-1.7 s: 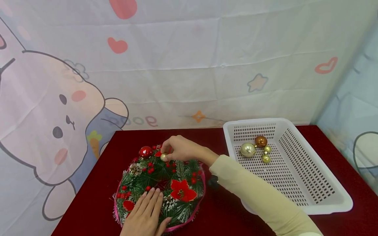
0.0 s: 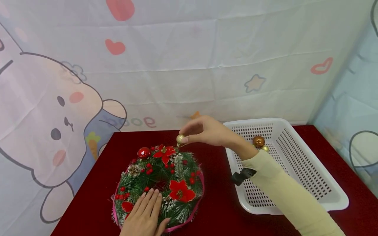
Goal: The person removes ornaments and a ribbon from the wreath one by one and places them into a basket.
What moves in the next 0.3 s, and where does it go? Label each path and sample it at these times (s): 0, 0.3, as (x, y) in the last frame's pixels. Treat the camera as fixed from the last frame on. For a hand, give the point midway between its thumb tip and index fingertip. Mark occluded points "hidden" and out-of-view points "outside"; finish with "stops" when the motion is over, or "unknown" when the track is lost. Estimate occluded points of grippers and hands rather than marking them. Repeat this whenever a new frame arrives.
small gold ball ornament: (180, 139) (200, 132)
right hand: (180, 138) (198, 132)

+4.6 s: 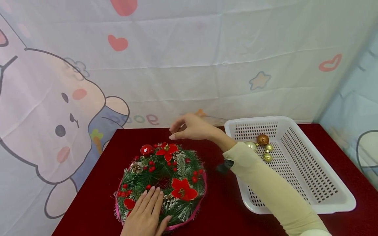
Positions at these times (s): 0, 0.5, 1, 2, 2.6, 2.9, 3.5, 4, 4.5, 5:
red polka-dot ball ornament: (146, 150) (146, 150) (146, 150) (145, 145) (136, 148) (133, 150) (130, 153) (133, 148) (136, 141) (139, 136)
right hand: (171, 135) (156, 142) (148, 146) (147, 142) (139, 146) (136, 148) (134, 149) (137, 146) (139, 140) (142, 135)

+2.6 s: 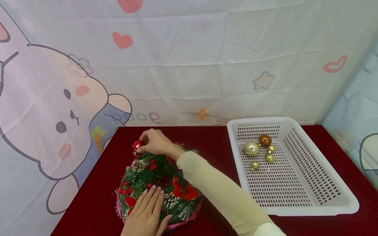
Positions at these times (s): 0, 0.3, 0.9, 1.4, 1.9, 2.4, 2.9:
red polka-dot ball ornament: (138, 146) (135, 148) (132, 150) (135, 145) (138, 139) (142, 134) (168, 126)
right hand: (141, 144) (138, 146) (136, 147) (139, 144) (141, 138) (145, 133) (170, 125)

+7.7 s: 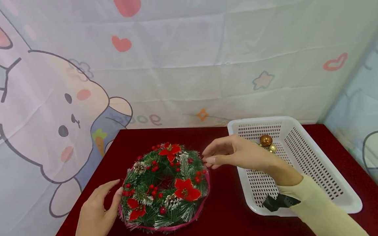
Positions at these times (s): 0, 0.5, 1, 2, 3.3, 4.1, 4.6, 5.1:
pink ribbon: (172, 228) (172, 228) (172, 228) (168, 228) (153, 213) (153, 177) (155, 172) (156, 150)
left hand: (125, 180) (123, 180) (129, 179) (124, 185) (112, 179) (113, 148) (120, 133) (153, 126)
right hand: (204, 156) (197, 182) (194, 220) (194, 214) (192, 189) (193, 146) (183, 130) (158, 128)

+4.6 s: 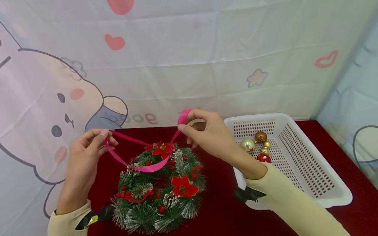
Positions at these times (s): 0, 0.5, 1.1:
pink ribbon: (149, 168) (150, 147) (165, 125)
left hand: (115, 132) (148, 125) (156, 148)
right hand: (178, 128) (153, 127) (166, 112)

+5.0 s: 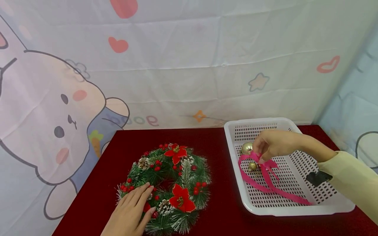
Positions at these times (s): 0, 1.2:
pink ribbon: (269, 181) (275, 191)
right hand: (254, 160) (252, 181)

